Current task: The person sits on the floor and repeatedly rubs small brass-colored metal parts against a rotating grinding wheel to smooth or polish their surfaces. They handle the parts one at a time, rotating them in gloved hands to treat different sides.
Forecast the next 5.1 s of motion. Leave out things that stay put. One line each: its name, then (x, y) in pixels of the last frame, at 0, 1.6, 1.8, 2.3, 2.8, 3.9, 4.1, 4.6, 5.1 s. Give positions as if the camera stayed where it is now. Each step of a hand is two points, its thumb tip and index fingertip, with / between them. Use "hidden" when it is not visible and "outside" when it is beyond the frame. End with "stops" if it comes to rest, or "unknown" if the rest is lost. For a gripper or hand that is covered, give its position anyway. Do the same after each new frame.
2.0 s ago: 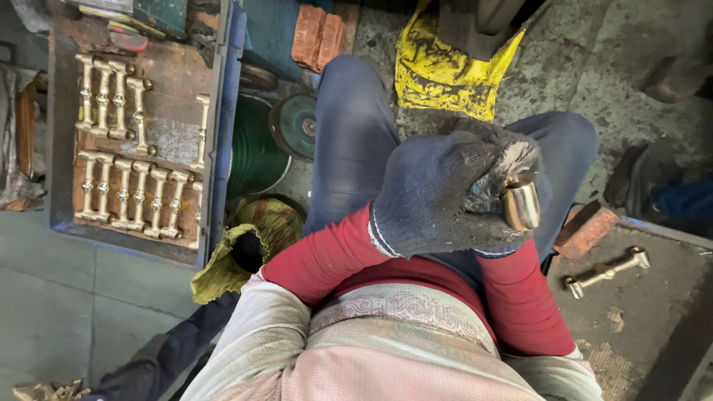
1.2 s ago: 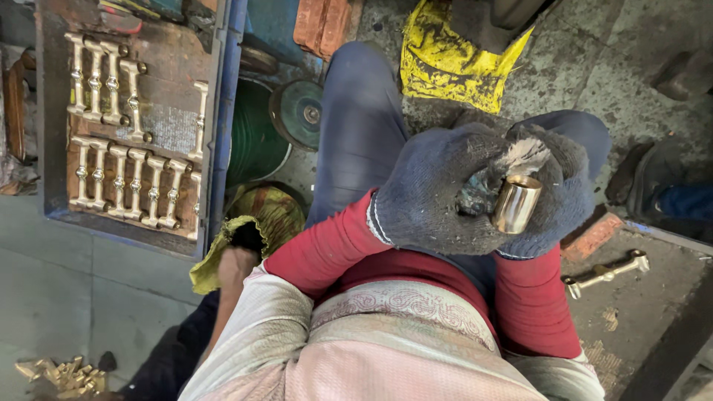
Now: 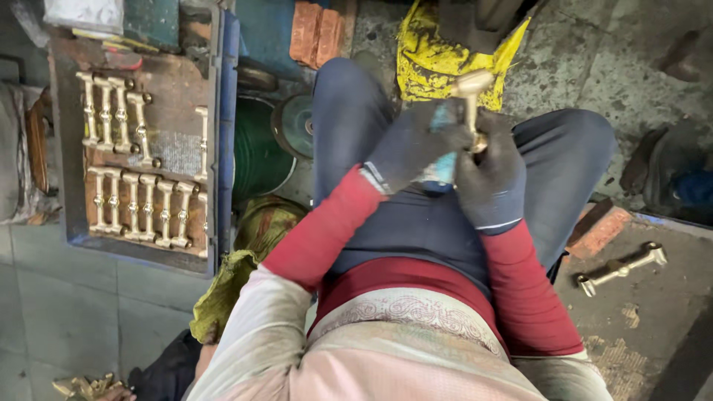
brass T-ended fitting: (472, 111) (467, 123) (490, 87) (469, 77) (487, 83) (523, 105) (516, 87) (511, 75) (514, 72)
blue patterned rag: (442, 150) (455, 149) (470, 118) (460, 109) (467, 116) (481, 128) (485, 117) (488, 106) (491, 95)
orange polishing compound bar: (598, 229) (623, 242) (661, 227) (481, 89) (606, 109) (635, 211) (635, 211) hidden hidden
left hand: (466, 137)/(469, 124) (470, 133)/(459, 122) (491, 110)/(479, 100) (476, 94)/(472, 76) (492, 101)/(479, 80) (495, 108)/(508, 96) (487, 105)/(507, 96) (498, 81)/(504, 77) (500, 71)/(496, 70)
right hand: (467, 146)/(472, 118) (590, 231)/(642, 237) (626, 221)/(642, 224) (470, 91)/(471, 87) (594, 101)/(605, 96) (509, 126)/(517, 96) (519, 102)/(521, 81) (527, 76)/(528, 65) (494, 89)/(493, 81)

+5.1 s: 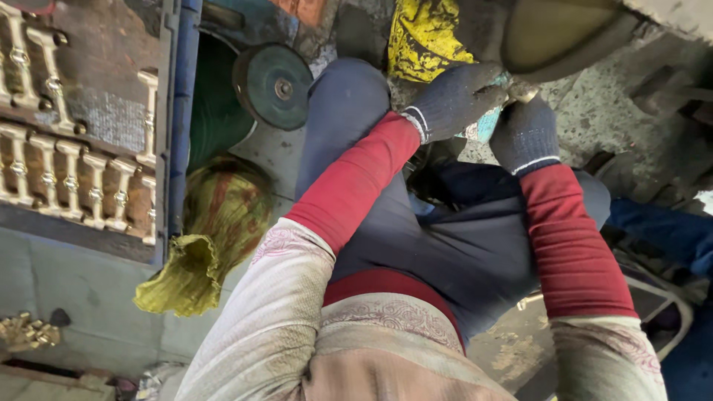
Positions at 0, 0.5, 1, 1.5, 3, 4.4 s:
brass T-ended fitting: (519, 94) (485, 122) (486, 116) (492, 146) (513, 95) (517, 72)
blue patterned rag: (485, 117) (480, 111) (468, 101) (453, 126) (484, 122) (474, 111)
left hand: (505, 92)/(500, 85) (504, 83)/(496, 80) (482, 92)/(492, 72) (491, 94)/(502, 99) (505, 93)/(502, 93) (496, 91)/(496, 85)
right hand: (490, 106)/(492, 94) (476, 121)/(469, 100) (504, 94)/(485, 88) (522, 134)/(486, 134) (482, 118)/(491, 104) (514, 84)/(524, 73)

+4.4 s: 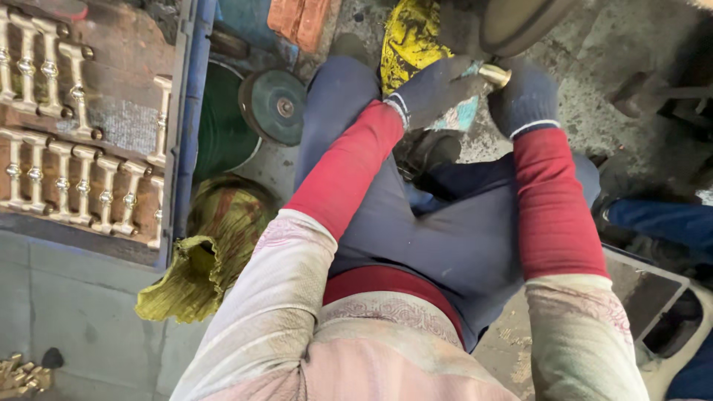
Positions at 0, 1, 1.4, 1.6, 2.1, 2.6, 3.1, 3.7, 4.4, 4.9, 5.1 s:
brass T-ended fitting: (494, 77) (463, 105) (472, 112) (482, 142) (486, 95) (480, 96) (470, 130) (468, 130) (550, 244) (541, 303) (545, 310)
blue patterned rag: (459, 111) (450, 96) (442, 101) (443, 125) (461, 120) (461, 125) (459, 124) (444, 112) (514, 256) (519, 312) (523, 319)
left hand: (476, 90)/(476, 87) (460, 91)/(469, 75) (463, 82)/(462, 76) (470, 110)/(477, 96) (478, 109)/(484, 90) (475, 99)/(470, 87) (481, 97)/(475, 102) (460, 107)/(475, 93) (527, 285)/(557, 223) (527, 354)/(571, 289) (528, 360)/(579, 296)
right hand: (493, 91)/(500, 80) (439, 119)/(443, 107) (467, 106)/(457, 100) (472, 146)/(457, 150) (484, 115)/(496, 93) (473, 120)/(482, 108) (444, 137)/(456, 103) (458, 137)/(458, 130) (495, 227)/(522, 203) (539, 251)/(551, 217) (535, 250)/(549, 218)

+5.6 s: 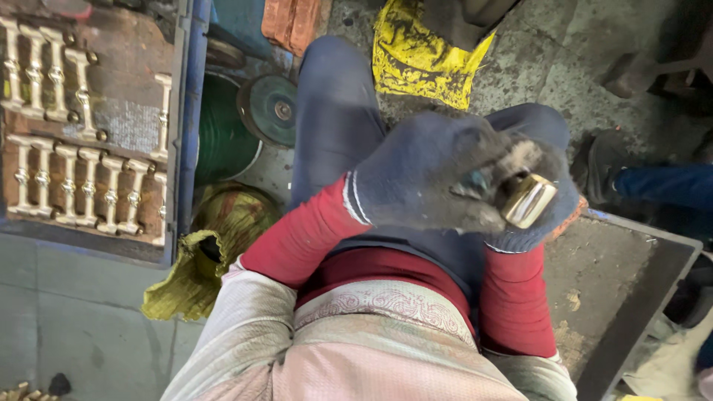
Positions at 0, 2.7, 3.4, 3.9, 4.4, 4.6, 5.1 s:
brass T-ended fitting: (84, 95) (437, 53) (441, 76) (523, 134) (479, 123) (464, 92) (455, 59)
blue patterned rag: (477, 182) hidden hidden (488, 169) (422, 125) (420, 112) (430, 98)
orange polishing compound bar: (570, 216) (477, 96) (475, 81) (518, 155) (553, 215) stops
left hand: (500, 230)/(524, 142) (438, 86)/(434, 65) (444, 78)/(439, 59) (506, 152)/(524, 127) (456, 93)/(463, 82) (439, 81)/(456, 76) (443, 72)/(450, 68)
right hand: (482, 153)/(516, 137) (462, 97)/(460, 89) (464, 77)/(476, 75) (572, 199)/(634, 199) (453, 132)/(461, 80) (448, 116)/(445, 84) (480, 60)/(481, 58)

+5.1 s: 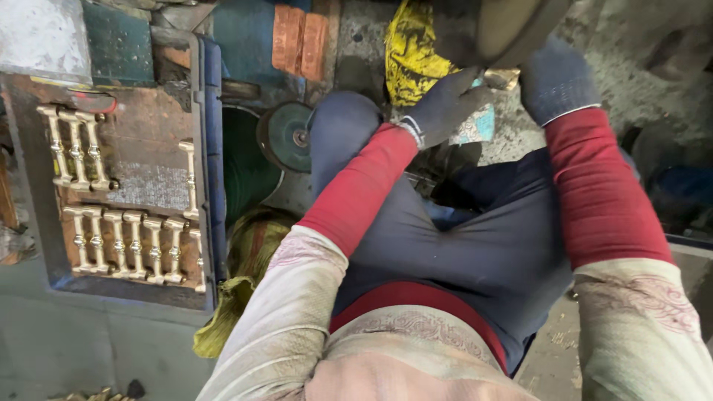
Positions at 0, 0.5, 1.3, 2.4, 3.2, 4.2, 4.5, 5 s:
brass T-ended fitting: (501, 79) (499, 83) (482, 132) (492, 102) (494, 137) (497, 69) (492, 72) (486, 75)
blue patterned rag: (476, 120) (477, 121) (472, 119) hidden (466, 121) (475, 111) (472, 112) (464, 109)
left hand: (488, 94)/(496, 86) (486, 92)/(480, 70) (472, 104)/(481, 100) (479, 82)/(487, 79) (495, 130)/(499, 95) (484, 81)/(481, 77) (480, 82)/(476, 77) (476, 77)/(474, 69)
right hand: (530, 70)/(531, 68) (497, 101)/(509, 91) (474, 144)/(478, 135) (476, 120)/(483, 97) (479, 158)/(466, 128) (501, 78)/(510, 72) (493, 87)/(505, 74) (483, 99)/(494, 82)

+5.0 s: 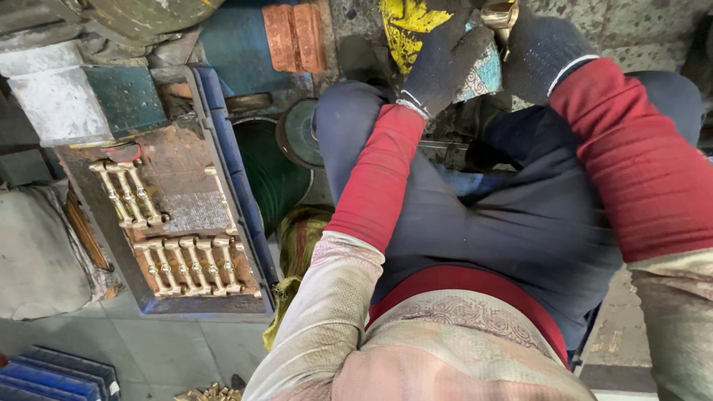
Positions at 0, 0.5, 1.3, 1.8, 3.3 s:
brass T-ended fitting: (500, 25) (496, 67) (493, 64) (478, 58) (601, 219)
blue patterned rag: (481, 74) (474, 72) (456, 77) (447, 65) (554, 232)
left hand: (487, 35)/(483, 24) (487, 28)/(486, 34) (486, 19)/(490, 32) (474, 27)/(480, 23) (564, 263)/(570, 193)
right hand: (503, 52)/(514, 28) (481, 89)/(488, 55) (488, 52)/(477, 45) (469, 29)/(466, 41) (560, 137)/(552, 110)

